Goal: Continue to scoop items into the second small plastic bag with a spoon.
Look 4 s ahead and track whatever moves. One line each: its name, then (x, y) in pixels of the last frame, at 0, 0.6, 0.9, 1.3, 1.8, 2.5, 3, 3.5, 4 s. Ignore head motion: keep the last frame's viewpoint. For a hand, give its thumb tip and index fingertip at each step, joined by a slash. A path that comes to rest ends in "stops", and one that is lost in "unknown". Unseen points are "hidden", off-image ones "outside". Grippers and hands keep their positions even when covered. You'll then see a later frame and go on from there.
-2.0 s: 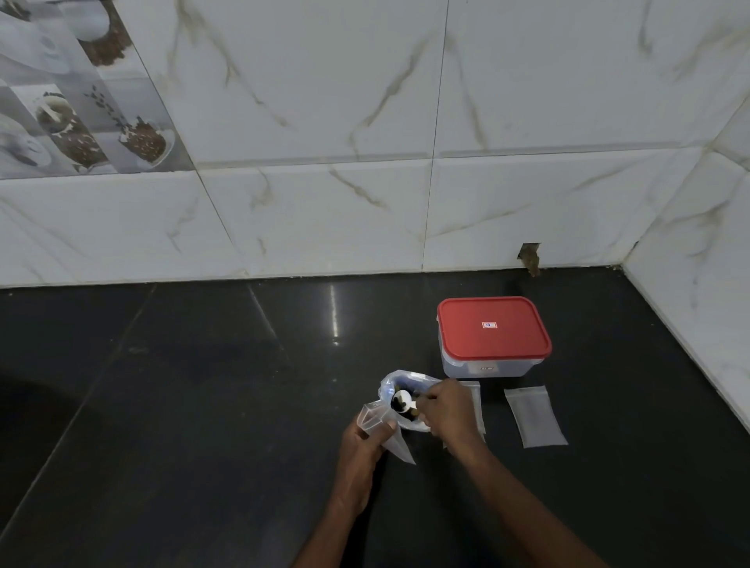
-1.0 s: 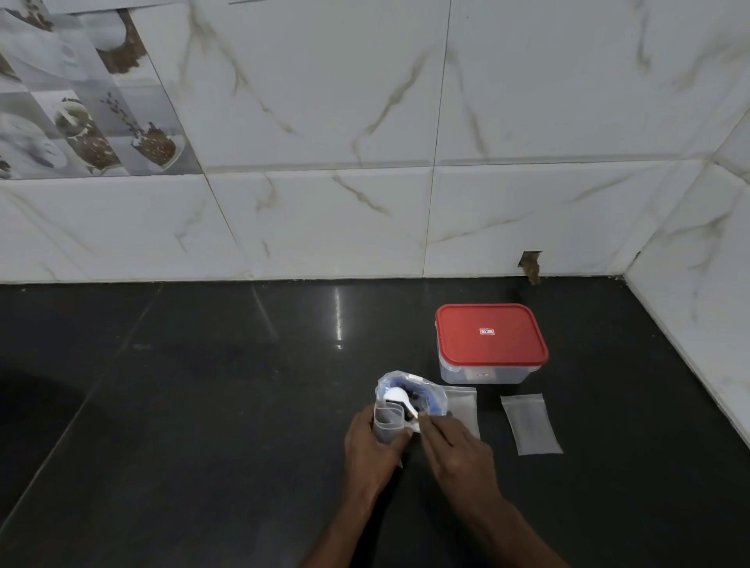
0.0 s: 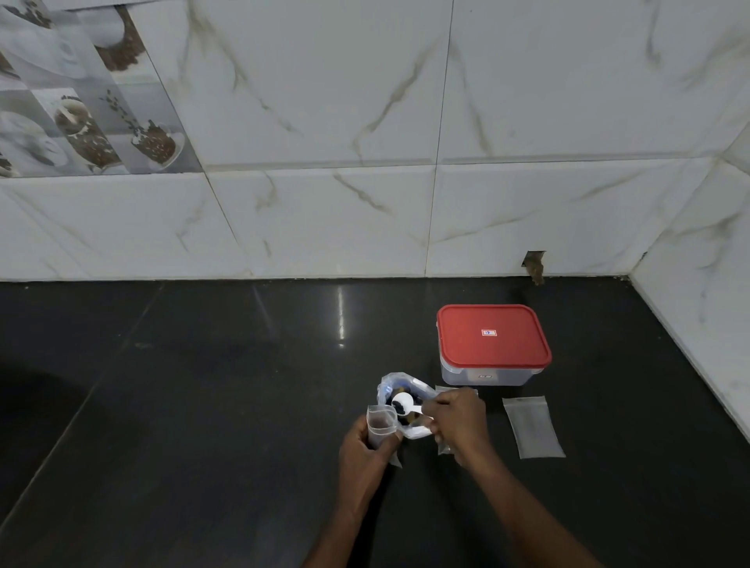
white plastic measuring spoon: (411, 406) (397, 414) (417, 399) (416, 400) (404, 403) (410, 393) (412, 399) (410, 402) (405, 403)
right hand: (429, 411)/(424, 419) (422, 446)/(415, 432) (433, 432)/(432, 422) (420, 437)/(420, 422) (415, 402)/(411, 412) (414, 399)/(412, 401) (426, 400)/(418, 409) (426, 403)/(420, 415) (417, 402)/(413, 413)

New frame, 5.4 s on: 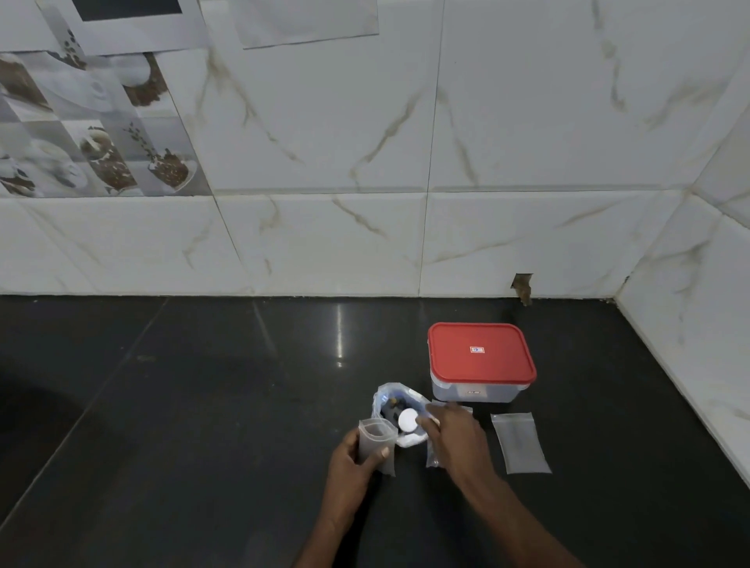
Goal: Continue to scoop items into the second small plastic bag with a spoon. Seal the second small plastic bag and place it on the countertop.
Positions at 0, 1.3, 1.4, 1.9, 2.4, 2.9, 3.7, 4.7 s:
small clear zip bag: (377, 444) (442, 479) (444, 478) (446, 466) (440, 472) (437, 471) (452, 460) (462, 432)
left hand: (387, 451)/(381, 429) (432, 450)/(428, 453) (432, 450)/(430, 453) (428, 449)/(428, 456) (429, 449)/(435, 447) (431, 446)/(437, 450) (445, 439)/(443, 435) (438, 477)/(445, 455)
right hand: (424, 413)/(425, 410) (434, 447)/(431, 441) (434, 448)/(431, 440) (433, 441)/(434, 438) (436, 441)/(435, 447) (439, 449)/(439, 450) (458, 459)/(451, 444) (464, 469)/(454, 440)

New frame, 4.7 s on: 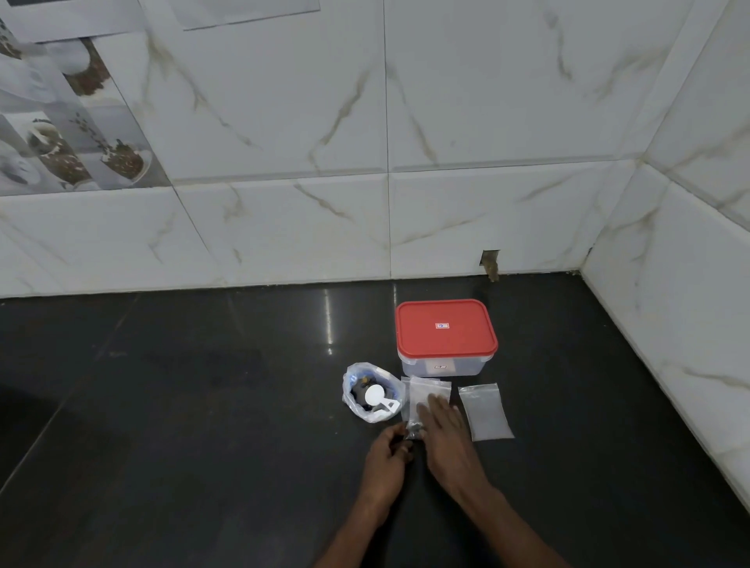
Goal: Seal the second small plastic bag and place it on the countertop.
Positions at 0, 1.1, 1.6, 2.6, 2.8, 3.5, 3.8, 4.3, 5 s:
white plastic measuring spoon: (382, 401) (382, 401) (381, 399) (379, 396) (383, 388) (367, 378) (371, 380) (366, 380) (373, 378)
small clear zip bag: (428, 405) (412, 390) stops
small clear zip bag: (485, 412) (431, 416) (371, 406) (352, 420) (354, 419) (360, 431) stops
left hand: (406, 449)/(413, 428) (441, 416)/(421, 388) (383, 401)/(353, 378) (358, 416)/(351, 392) (360, 416)/(350, 387) (364, 424)/(370, 416) (359, 424)/(367, 419) (361, 430)/(366, 425) (360, 431)/(367, 413)
right hand: (431, 440)/(422, 413) (446, 421)/(445, 407) (407, 421)/(405, 396) (395, 408)/(394, 397) (404, 430)/(397, 405) (393, 412)/(379, 396) (396, 420)/(381, 399) (377, 415)/(368, 401) (388, 413)/(373, 393)

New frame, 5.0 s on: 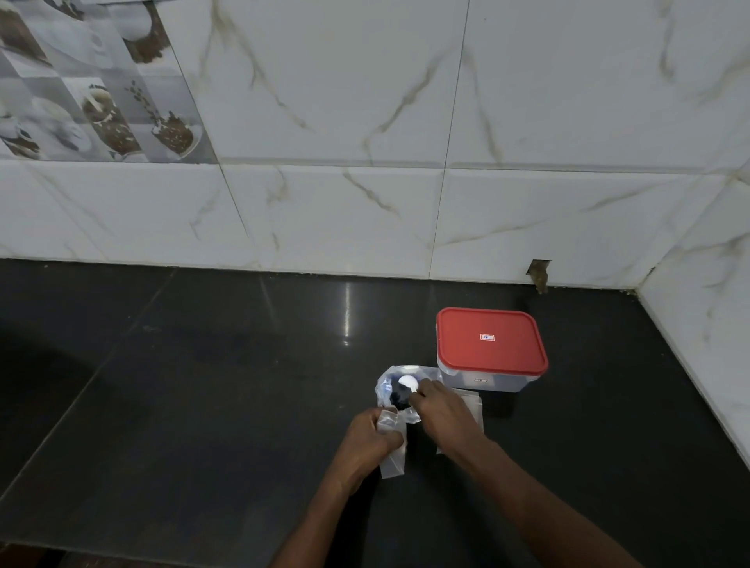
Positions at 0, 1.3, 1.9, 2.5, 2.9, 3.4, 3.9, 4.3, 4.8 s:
white plastic measuring spoon: (411, 385) (397, 414) (392, 428) (404, 385) (410, 398) (414, 390) (393, 407) (394, 402) (424, 387)
small clear zip bag: (393, 443) (387, 435) (387, 440) (383, 426) (391, 429) (388, 425) stops
left hand: (395, 441)/(402, 422) (418, 430)/(356, 375) (403, 441)/(384, 406) (399, 425)/(388, 411) (408, 429)/(392, 396) (404, 430)/(383, 404) (403, 431)/(386, 410) (405, 430)/(384, 408) (406, 422)/(393, 410)
right hand: (423, 424)/(409, 401) (413, 431)/(408, 434) (417, 458)/(407, 452) (412, 412)/(407, 399) (424, 396)/(413, 401) (434, 391)/(431, 390) (415, 444)/(401, 437) (416, 431)/(405, 424) (436, 406)/(432, 399)

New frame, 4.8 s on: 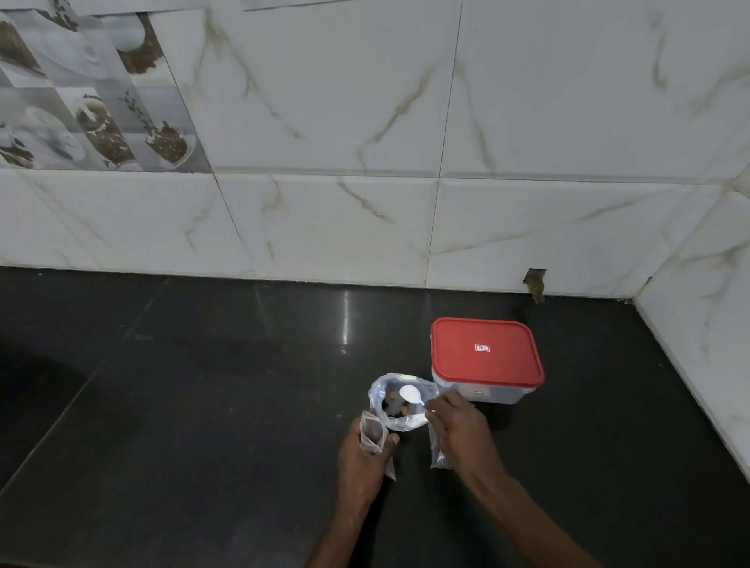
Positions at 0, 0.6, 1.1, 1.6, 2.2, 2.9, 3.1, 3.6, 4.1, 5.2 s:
white plastic measuring spoon: (417, 399) (403, 406) (408, 411) (402, 407) (402, 417) (412, 405) (401, 421) (389, 431) (391, 436) (416, 415)
small clear zip bag: (376, 442) (390, 448) (397, 451) (380, 452) (399, 456) (383, 444) (385, 442) (381, 451) (380, 451) (386, 453)
left hand: (400, 436)/(386, 423) (410, 435)/(407, 426) (418, 447)/(407, 431) (400, 453)/(385, 416) (412, 452)/(405, 429) (403, 448)/(392, 435) (413, 443)/(394, 434) (406, 445)/(391, 445) (407, 449)/(397, 441) (414, 459)/(394, 434)
right hand: (430, 419)/(425, 412) (416, 418)/(409, 413) (420, 405)/(414, 407) (411, 413)/(404, 420) (420, 416)/(410, 420) (437, 405)/(434, 404) (424, 418)/(418, 424) (419, 462)/(400, 447) (420, 467)/(410, 461) (442, 411)/(438, 400)

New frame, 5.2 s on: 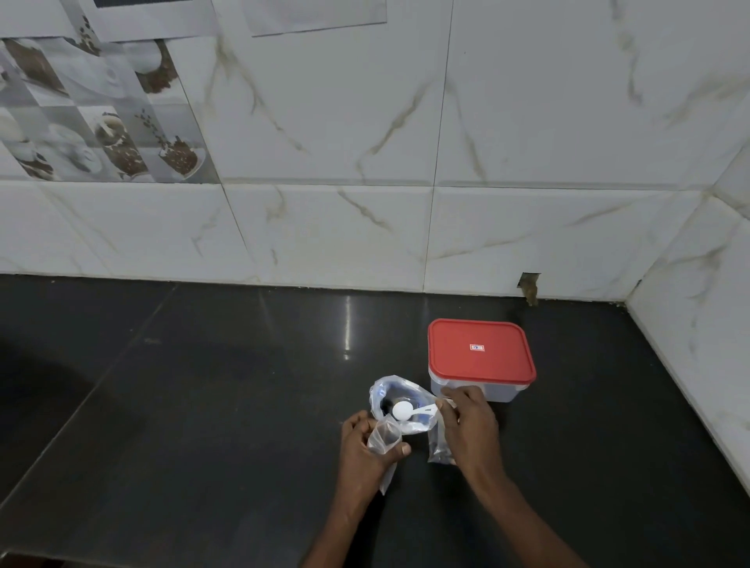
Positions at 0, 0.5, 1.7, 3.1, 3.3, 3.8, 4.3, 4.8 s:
small clear zip bag: (384, 446) (404, 440) (449, 449) (448, 455) (446, 456) (433, 456) (433, 451) (455, 445)
left hand: (411, 452)/(392, 429) (430, 456)/(405, 418) (434, 434)/(435, 435) (437, 433)/(437, 439) (441, 436)/(447, 435) (427, 436)/(436, 428) (435, 434)/(435, 436) (444, 423)/(448, 428)
right hand: (438, 406)/(434, 396) (422, 437)/(416, 433) (447, 430)/(445, 426) (450, 434)/(445, 434) (448, 434)/(443, 439) (442, 435)/(438, 437) (443, 435)/(443, 443) (468, 434)/(461, 425)

